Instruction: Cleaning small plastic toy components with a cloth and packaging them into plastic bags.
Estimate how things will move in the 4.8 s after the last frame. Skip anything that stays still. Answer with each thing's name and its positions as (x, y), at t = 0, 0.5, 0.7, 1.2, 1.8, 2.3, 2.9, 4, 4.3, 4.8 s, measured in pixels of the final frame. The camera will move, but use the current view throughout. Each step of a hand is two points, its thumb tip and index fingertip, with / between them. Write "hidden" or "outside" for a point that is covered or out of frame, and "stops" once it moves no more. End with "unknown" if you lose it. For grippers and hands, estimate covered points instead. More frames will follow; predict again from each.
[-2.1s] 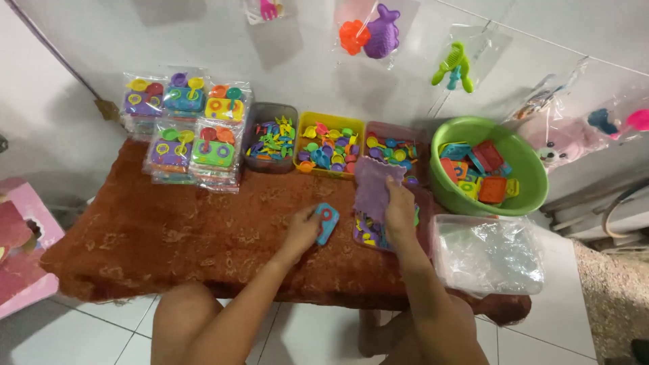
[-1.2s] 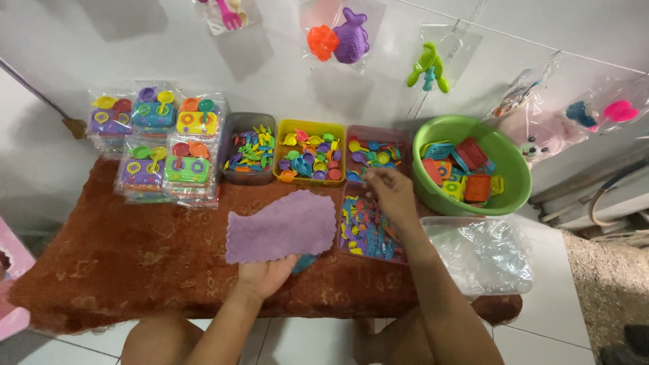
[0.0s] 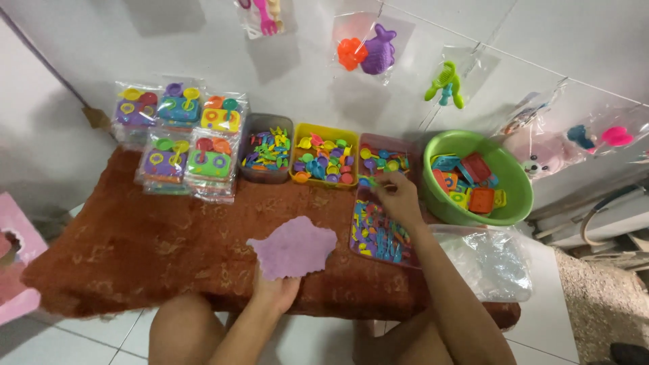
purple cleaning cloth: (293, 248) (303, 293) (304, 285) (294, 269) (318, 288) (313, 322) (309, 330) (329, 334) (324, 337) (315, 335)
green toy frying pan: (373, 181) (312, 288) (306, 269) (289, 252) hidden hidden hidden (332, 324) (329, 332) (321, 325)
left hand: (309, 219)/(317, 214) (299, 291)/(308, 282) (287, 289)/(296, 272) (270, 276)/(280, 261) (302, 307)/(306, 296) (302, 335)/(309, 323) (299, 334)/(301, 330) (320, 350)/(328, 340) (308, 342)/(307, 334) (305, 341)/(303, 331)
right hand: (377, 190)/(375, 182) (320, 305)/(310, 297) (338, 275)/(340, 255) (298, 274)/(297, 260) (328, 298)/(321, 295) (323, 313)/(320, 324) (316, 335)/(316, 323) (339, 327)/(334, 334) (328, 342)/(326, 336) (328, 340)/(321, 331)

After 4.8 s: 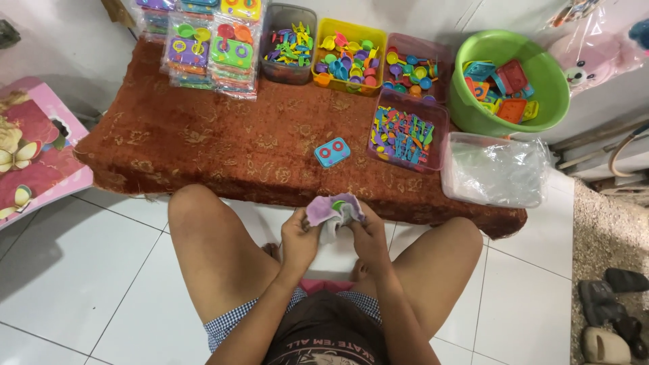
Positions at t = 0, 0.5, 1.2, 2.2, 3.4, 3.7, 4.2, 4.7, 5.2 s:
purple cleaning cloth: (333, 213) (332, 210) (320, 210) (321, 211) (276, 163) (286, 163) (289, 175) (286, 170) (309, 193)
green toy frying pan: (339, 205) (353, 209) (327, 209) (338, 221) (334, 160) stops
blue toy pot: hidden hidden hidden hidden hidden hidden hidden (320, 95) (308, 187)
left hand: (323, 217)/(322, 210) (326, 225)/(332, 224) (323, 217)/(319, 202) (316, 221)/(326, 208) (266, 160)/(274, 154) (272, 161)/(280, 154) (273, 171)/(281, 162) (278, 166)/(287, 156) (292, 189)/(302, 177)
right hand: (345, 219)/(339, 209) (349, 210)/(352, 209) (337, 230)/(333, 214) (345, 224)/(343, 219) (345, 161)/(342, 157) (342, 98)/(340, 94) (345, 71)/(347, 70) (324, 104)/(324, 96) (345, 192)/(346, 176)

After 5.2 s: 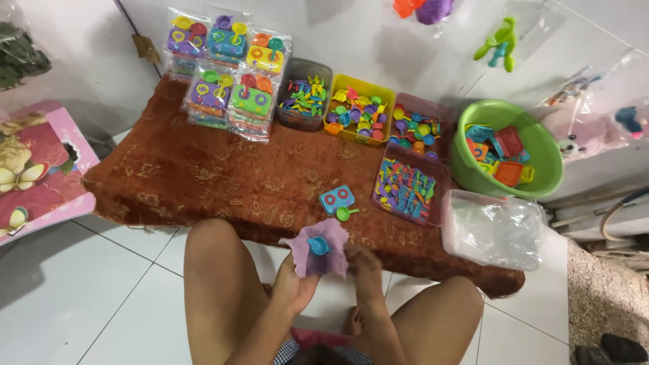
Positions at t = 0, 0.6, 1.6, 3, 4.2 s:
purple cleaning cloth: (318, 251) (329, 274) (294, 181) (325, 239) (341, 267)
blue toy pot: (318, 245) hidden (345, 157) hidden hidden
left hand: (302, 246)/(313, 234) (315, 285)/(323, 284) (282, 186)/(283, 187) (307, 232)/(315, 227) (336, 268)/(343, 258)
right hand: (355, 254)/(356, 238) (335, 296)/(341, 282) (351, 156)/(355, 162) (365, 266)/(353, 249) (347, 283)/(342, 262)

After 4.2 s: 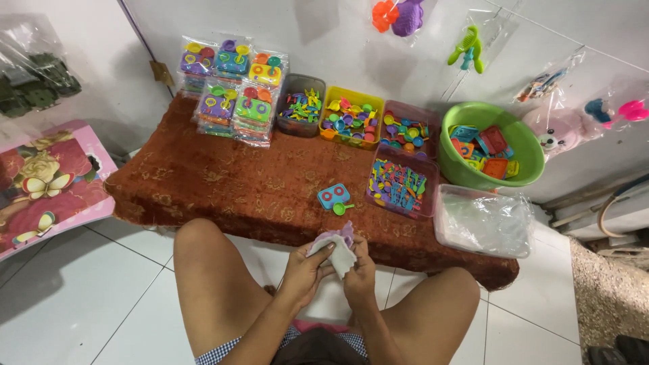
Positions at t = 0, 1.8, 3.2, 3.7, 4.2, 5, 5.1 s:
purple cleaning cloth: (335, 248) (324, 220) (302, 199) (304, 177) (311, 183) (339, 202) (343, 199)
left hand: (330, 250)/(337, 241) (318, 222)/(325, 217) (290, 204)/(295, 199) (298, 182)/(302, 168) (301, 184)/(305, 178) (331, 203)/(333, 189) (337, 205)/(338, 198)

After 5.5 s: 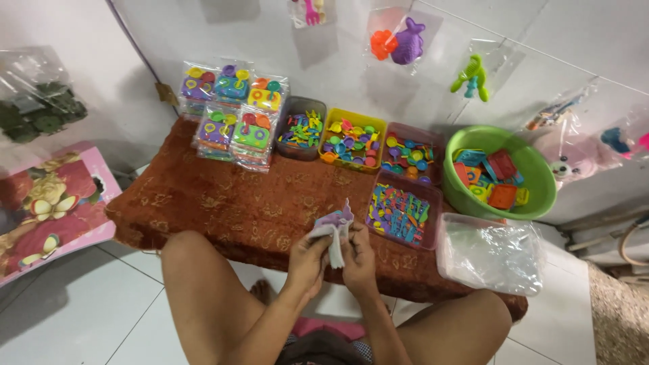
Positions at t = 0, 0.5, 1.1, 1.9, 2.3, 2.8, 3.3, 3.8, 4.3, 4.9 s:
purple cleaning cloth: (333, 233) (333, 226) (332, 235) (329, 238) (330, 238) (331, 238) (332, 242) stops
left hand: (335, 236)/(332, 228) (333, 233)/(333, 227) (331, 241)/(330, 230) (330, 236)/(327, 227) (334, 240)/(329, 229) (331, 240)/(329, 231) (331, 245)/(329, 234) (327, 242)/(325, 230) (325, 243)/(326, 235) (324, 246)/(328, 241)
right hand: (341, 237)/(334, 246) (333, 239)/(337, 242) (349, 234)/(346, 254) (348, 243)/(350, 234) (345, 257)/(342, 232) (340, 261)/(343, 229) (343, 268)/(345, 233) (338, 269)/(342, 233) (332, 251)/(349, 229) (328, 254)/(342, 237)

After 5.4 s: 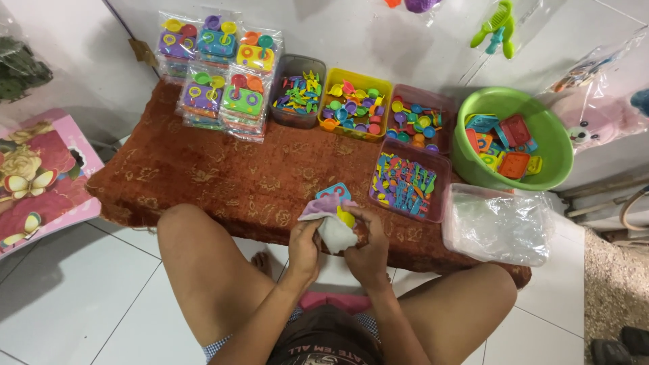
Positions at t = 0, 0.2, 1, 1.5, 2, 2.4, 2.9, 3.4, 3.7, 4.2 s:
purple cleaning cloth: (331, 220) (332, 216) (264, 142) (258, 149) (248, 139) (275, 152) (309, 220) (314, 234) (310, 236) (312, 228)
yellow toy pot: (345, 216) (344, 211) (322, 171) stops
small bluish toy utensil: hidden hidden hidden hidden (291, 81) (273, 158) hidden hidden hidden hidden
left hand: (324, 218)/(329, 215) (325, 215)/(332, 212) (236, 141)/(248, 131) (229, 153)/(239, 142) (236, 141)/(246, 134) (258, 157)/(275, 149) (302, 219)/(319, 211) (303, 230)/(325, 224) (301, 229)/(326, 221) (307, 231)/(329, 223)
right hand: (336, 231)/(350, 210) (335, 226)/(348, 207) (317, 176)/(326, 174) (292, 95)/(288, 92) (287, 82)/(285, 77) (291, 173)/(278, 163) (324, 228)/(317, 218) (330, 243)/(322, 233) (328, 240)/(320, 233) (325, 237)/(322, 230)

